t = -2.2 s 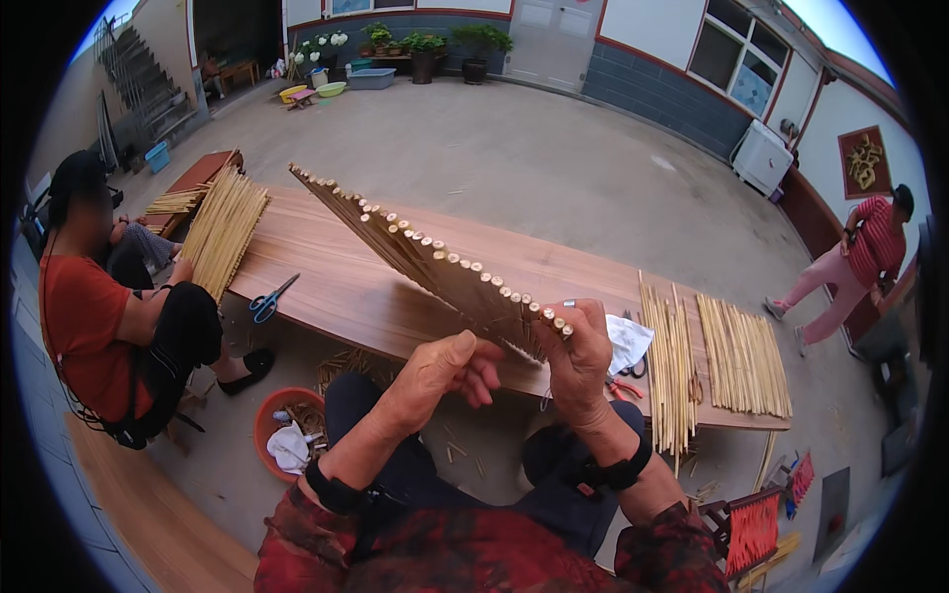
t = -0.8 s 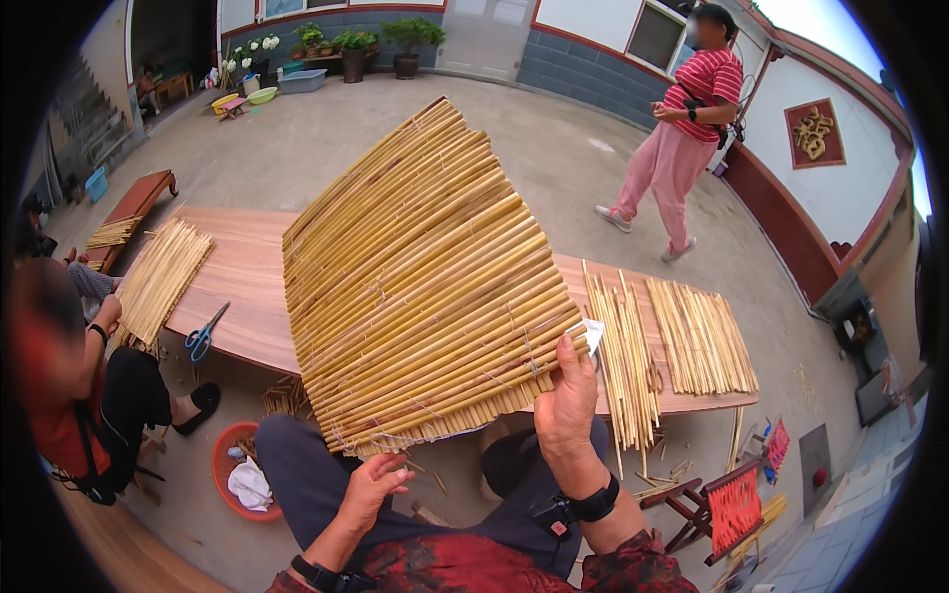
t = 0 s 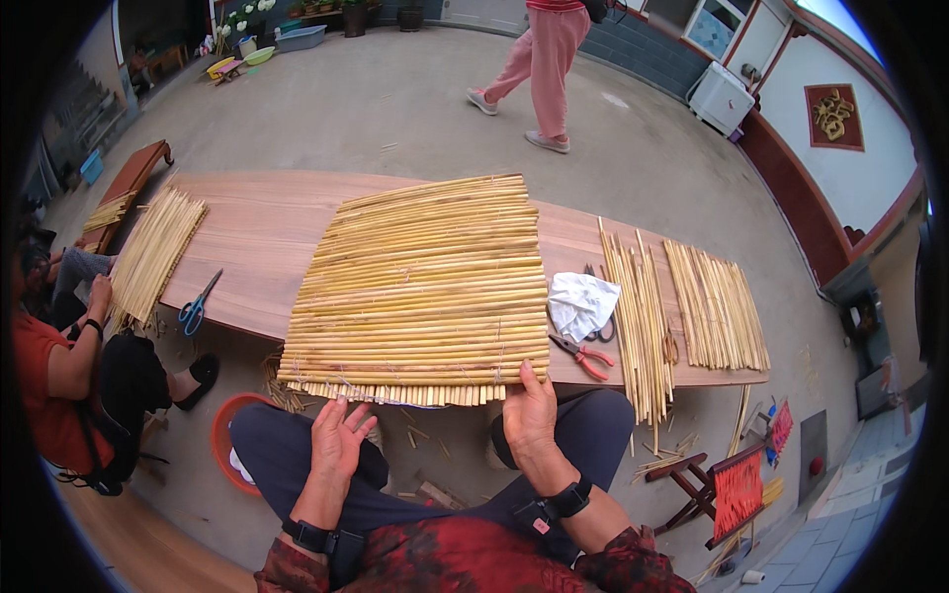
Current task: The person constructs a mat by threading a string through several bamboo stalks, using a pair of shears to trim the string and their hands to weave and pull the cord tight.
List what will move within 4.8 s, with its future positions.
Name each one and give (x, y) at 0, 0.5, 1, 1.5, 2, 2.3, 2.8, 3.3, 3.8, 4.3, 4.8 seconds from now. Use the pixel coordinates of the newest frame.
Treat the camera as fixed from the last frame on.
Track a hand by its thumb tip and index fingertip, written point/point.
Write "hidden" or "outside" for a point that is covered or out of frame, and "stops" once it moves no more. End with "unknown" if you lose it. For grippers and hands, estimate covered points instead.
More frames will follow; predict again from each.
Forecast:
large bamboo stalk mat: (423, 294) (393, 317) (390, 319) (392, 314) stops
red-handled pliers: (583, 354) (583, 354) (583, 354) (582, 359) (576, 357) (563, 363) (475, 427) (454, 430) (454, 424) stops
left hand: (340, 400)/(344, 392) (375, 421)/(385, 425) (377, 419)/(387, 418) (386, 422)/(395, 433) (418, 439)/(426, 449) (475, 432)/(479, 435) (482, 441)/(485, 448) (460, 449)/(464, 458) (461, 440)/(468, 450) (405, 391)/(402, 374) (416, 389)/(403, 351)
right hand: (526, 363)/(526, 348) (449, 427)/(440, 432) (541, 395)/(541, 386) (592, 371)/(600, 360) (585, 377)/(593, 360) (566, 390)/(572, 380) (469, 459)/(479, 435) (454, 469)/(463, 432) (454, 451)/(465, 428) (463, 444)/(470, 425) (462, 442)/(468, 428)

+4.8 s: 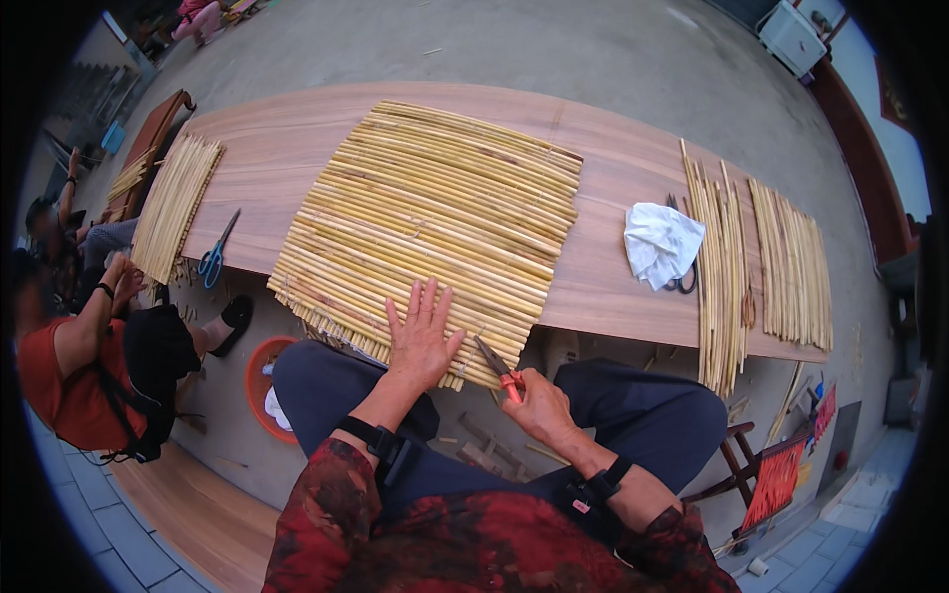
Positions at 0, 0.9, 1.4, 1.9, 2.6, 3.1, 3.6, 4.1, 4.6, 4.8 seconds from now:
red-handled pliers: (506, 377) (645, 305) (679, 301) (659, 302) (666, 304) stops
thin white string with needle: hidden (537, 316) (581, 295) (549, 310) (544, 316) (556, 295) (499, 279) (509, 317) (501, 340) (494, 344)
left hand: (460, 334)/(446, 289) (452, 335)/(444, 297) (458, 396)/(465, 362) (441, 394)/(444, 367) (435, 400)/(436, 390) (462, 372)/(459, 338) (485, 373)/(480, 327) (487, 369)/(483, 325) (447, 351)/(455, 322) (448, 353)/(457, 322)
right hand: (509, 401)/(517, 382) (648, 333)/(652, 320) (687, 321)/(688, 308) (667, 324)/(671, 301) (620, 292)/(617, 290) (638, 281)/(638, 273) (538, 257)/(537, 268) (521, 327)/(523, 312) (497, 336)/(507, 341) (502, 328)/(509, 339)

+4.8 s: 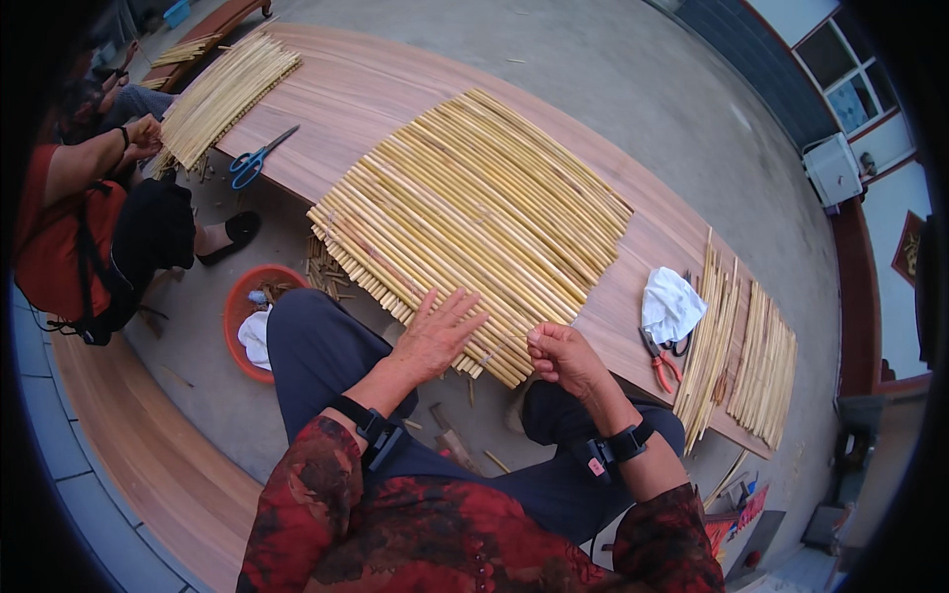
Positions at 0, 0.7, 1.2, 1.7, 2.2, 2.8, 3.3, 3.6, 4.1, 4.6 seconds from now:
large bamboo stalk mat: (472, 233) (472, 233) (472, 233) (472, 233) (477, 230) (465, 236) (470, 250) (475, 249) (481, 229) (490, 226)
thin white string with needle: (525, 344) (550, 326) (538, 330) (591, 319) (586, 339) (575, 387) (570, 389) (544, 391) (553, 364) (550, 344)
left hand: (465, 339)/(484, 314) (508, 350)/(509, 301) (505, 357)/(506, 306) (481, 357)/(483, 327) (443, 334)/(453, 329) (445, 325)/(439, 299) (437, 337)/(434, 313) (439, 341)/(435, 316) (453, 317)/(455, 299) (460, 323)/(466, 329)
right hand: (532, 333)/(533, 344) (545, 338)/(529, 356) (535, 345)/(522, 360) (612, 333)/(616, 332) (583, 361)/(584, 341) (592, 386)/(591, 382) (593, 392)/(593, 388) (582, 384)/(583, 381) (593, 356)/(588, 356) (612, 335)/(608, 326)

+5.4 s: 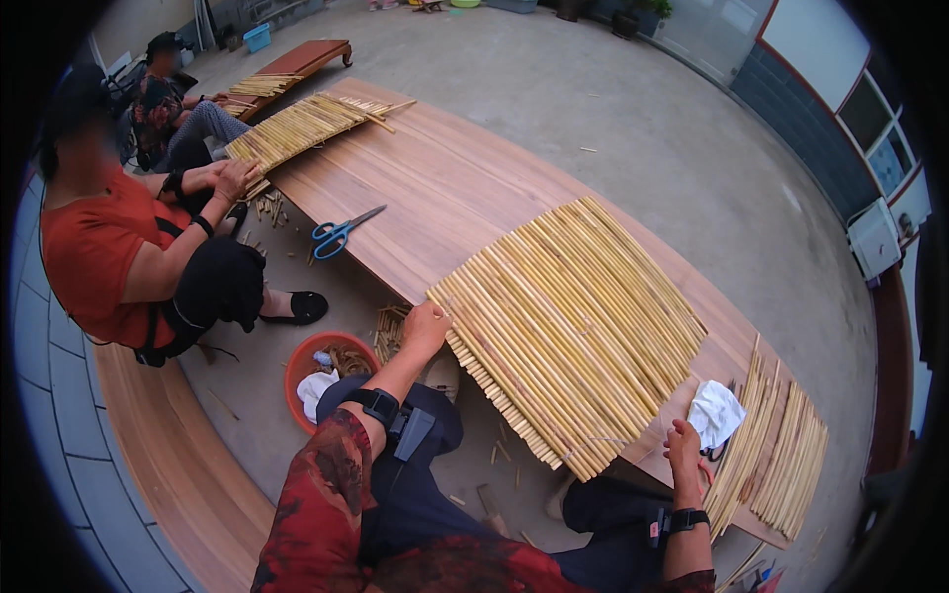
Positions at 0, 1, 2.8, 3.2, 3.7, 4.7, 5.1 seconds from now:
large bamboo stalk mat: (568, 334) (574, 335) (564, 323) (564, 329) (562, 323) (549, 317) (547, 319)
thin white string with needle: (615, 440) (615, 440) hidden hidden hidden (629, 482) (672, 494)
left hand: (446, 319)/(443, 317) (451, 300)/(447, 299) (436, 325)/(428, 325) (422, 343)/(427, 345) (419, 326)/(423, 324) (398, 297)/(404, 293) (400, 305)/(406, 304)
right hand: (671, 431)/(673, 423) (652, 429)/(658, 425) (665, 411)/(662, 401) (647, 414)/(658, 404) (675, 445)/(677, 437) (642, 479)/(642, 482) (731, 512)/(731, 512)

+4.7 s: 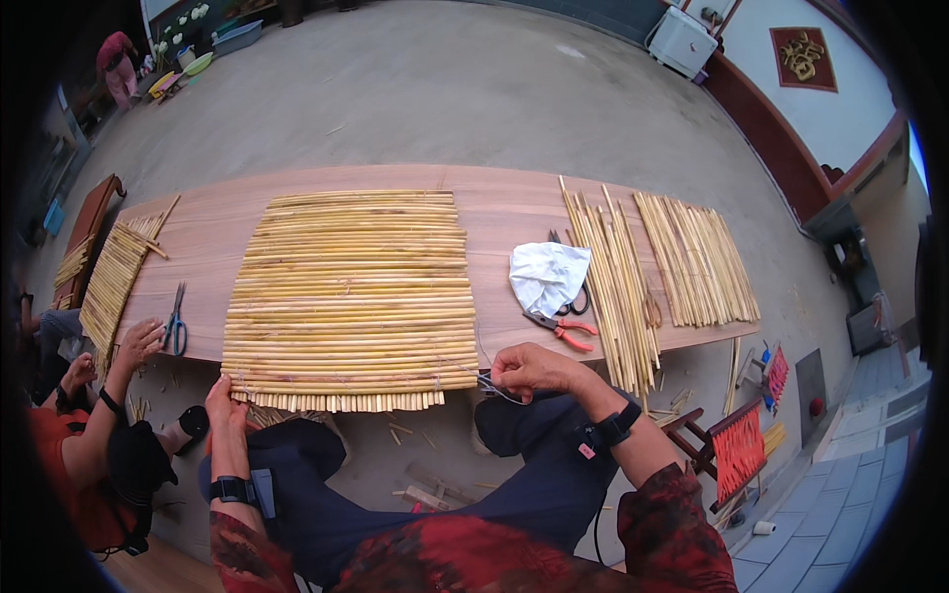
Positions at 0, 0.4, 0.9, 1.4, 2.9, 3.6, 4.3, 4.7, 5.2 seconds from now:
large bamboo stalk mat: (353, 299) (354, 302) (357, 293) (368, 293) (291, 323) (284, 345) (313, 364) (311, 369) (294, 373)
thin white string with needle: (497, 387) (546, 369) hidden hidden (556, 411) (549, 416) (545, 413) (480, 453) (421, 480)
left hand: (224, 374)/(228, 367) (232, 379)/(238, 375) (265, 380)/(266, 376) (267, 386)/(282, 385) (224, 375)/(219, 353) (198, 408)/(198, 381) (207, 385)/(215, 366) (205, 401)/(218, 391) (325, 527)/(308, 494)
right hand: (499, 377)/(503, 380) (624, 343)/(626, 342) (701, 326)/(707, 324) (758, 333)/(763, 332) (751, 414)/(754, 415) (791, 355)/(788, 362) (813, 304)/(810, 292) (652, 367)/(647, 348) (437, 494)/(428, 481)

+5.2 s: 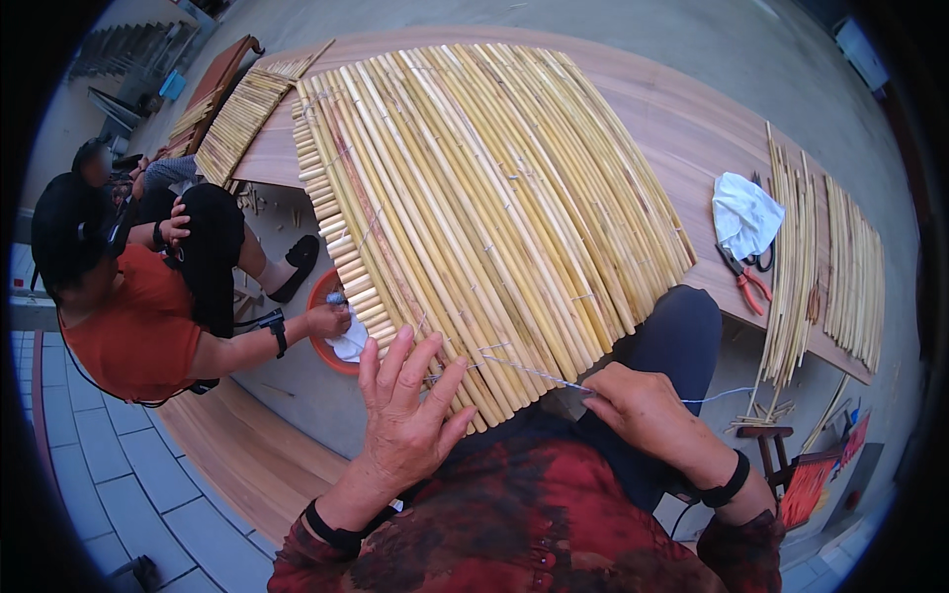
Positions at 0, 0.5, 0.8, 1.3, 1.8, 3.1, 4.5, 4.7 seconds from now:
large bamboo stalk mat: (489, 222) (491, 220) (496, 217) (506, 223) (515, 228) (508, 221) (472, 225) (475, 225)
thin white string with needle: (571, 384) (572, 455) (541, 482) (618, 416) (618, 416) (709, 224) (579, 293) (582, 294)
left hand: (458, 413)/(459, 371) (463, 412)/(472, 388) (492, 421)/(502, 401) (461, 416)/(458, 413) (443, 401)/(445, 407) (402, 398)/(393, 353) (469, 407)/(469, 368) (469, 406)/(468, 368)
right hand: (595, 407)/(592, 390) (639, 514)/(625, 500) (596, 558)/(582, 545) (773, 420)/(775, 420) (796, 421)/(795, 426) unknown

